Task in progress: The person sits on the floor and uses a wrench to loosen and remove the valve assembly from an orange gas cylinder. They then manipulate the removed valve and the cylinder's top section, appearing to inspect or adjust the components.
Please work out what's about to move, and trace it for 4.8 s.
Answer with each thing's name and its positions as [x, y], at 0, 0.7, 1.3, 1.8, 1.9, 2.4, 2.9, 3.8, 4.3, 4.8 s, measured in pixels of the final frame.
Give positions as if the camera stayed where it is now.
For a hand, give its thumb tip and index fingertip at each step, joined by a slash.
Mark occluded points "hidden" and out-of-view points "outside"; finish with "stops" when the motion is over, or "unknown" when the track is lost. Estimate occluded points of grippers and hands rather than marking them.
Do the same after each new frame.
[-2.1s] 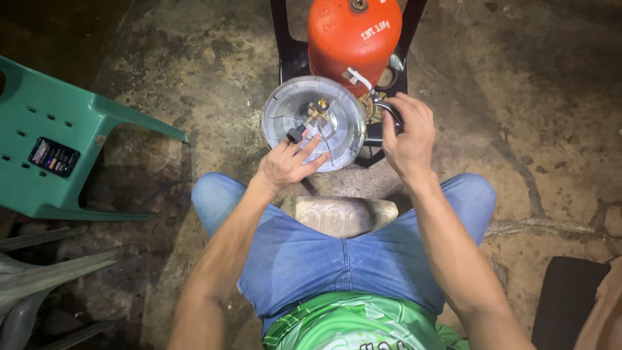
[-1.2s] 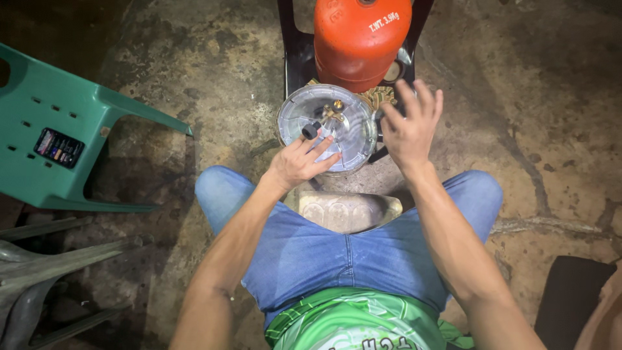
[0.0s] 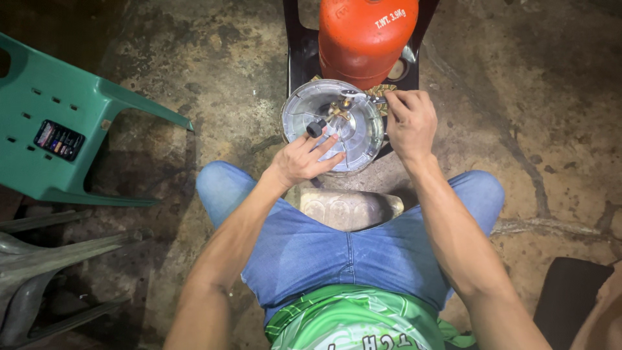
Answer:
round metal gas burner with brass valve: [332, 126] [330, 125] [336, 135] [342, 121] [343, 117] [345, 104] [343, 105] [335, 118] [334, 106] [334, 99]
black and white toothbrush: [375, 99] [422, 91] [373, 85] [393, 70] [385, 74] [392, 80] [381, 85] [412, 82] [371, 129] [354, 141]
left hand: [327, 159]/[341, 153] [324, 155]/[339, 147] [330, 173]/[343, 167] [334, 168]/[349, 162] [334, 165]/[350, 159] [331, 155]/[347, 152] [331, 154]/[345, 151] [303, 122]/[297, 110] [308, 129]/[300, 116] [302, 126]/[298, 119]
right hand: [389, 105]/[385, 95] [409, 104]/[411, 105] [356, 113]/[357, 111] [371, 110]/[356, 107] [370, 109]/[353, 109] [374, 122]/[352, 116] [363, 128]/[352, 118] [419, 100]/[411, 93] [381, 139]/[384, 131] [368, 151]/[369, 142]

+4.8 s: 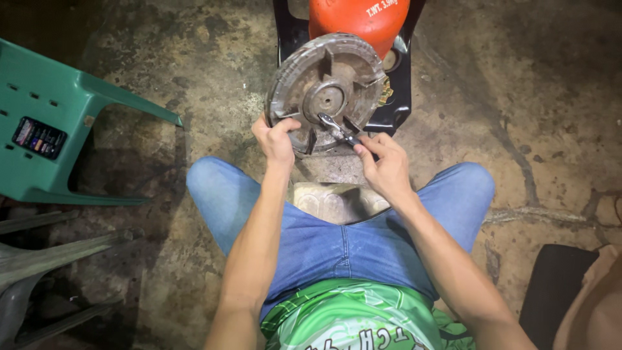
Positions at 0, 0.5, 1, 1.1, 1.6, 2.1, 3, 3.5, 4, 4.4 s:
round metal gas burner with brass valve: [326, 95] [341, 105] [348, 105] [349, 107] [333, 102] [332, 117] [330, 120] [335, 124] [329, 124] [335, 113]
black and white toothbrush: [347, 137] [374, 121] [347, 142] [355, 139] [363, 131] [375, 121] [370, 126] [359, 124] [374, 127] [341, 148]
left hand: [293, 123]/[289, 116] [305, 126]/[303, 114] [313, 132]/[310, 106] [313, 133]/[312, 109] [311, 127]/[306, 106] [310, 130]/[306, 115] [307, 127]/[303, 110] [304, 130]/[303, 115] [300, 130]/[296, 120] [307, 131]/[300, 122]
right hand: [361, 147]/[362, 138] [391, 125]/[390, 117] [361, 148]/[361, 137] [370, 146]/[371, 135] [375, 138]/[377, 128] [385, 126]/[386, 116] [379, 132]/[381, 124] [371, 132]/[371, 124] [381, 133]/[383, 127] [340, 147]/[338, 152]

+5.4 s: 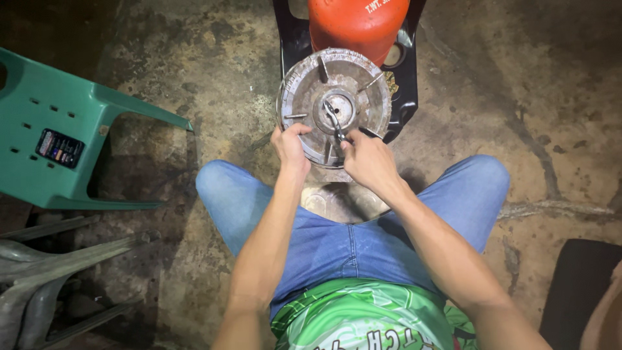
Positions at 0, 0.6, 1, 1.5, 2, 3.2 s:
black and white toothbrush: [339, 134] [337, 140] [338, 142] [357, 144] [353, 136] [367, 136]
right hand: [345, 143]/[349, 142] [344, 151]/[346, 144] [340, 148]/[342, 145] [364, 150]/[366, 145] [361, 139]/[362, 134] [379, 140]/[383, 134]

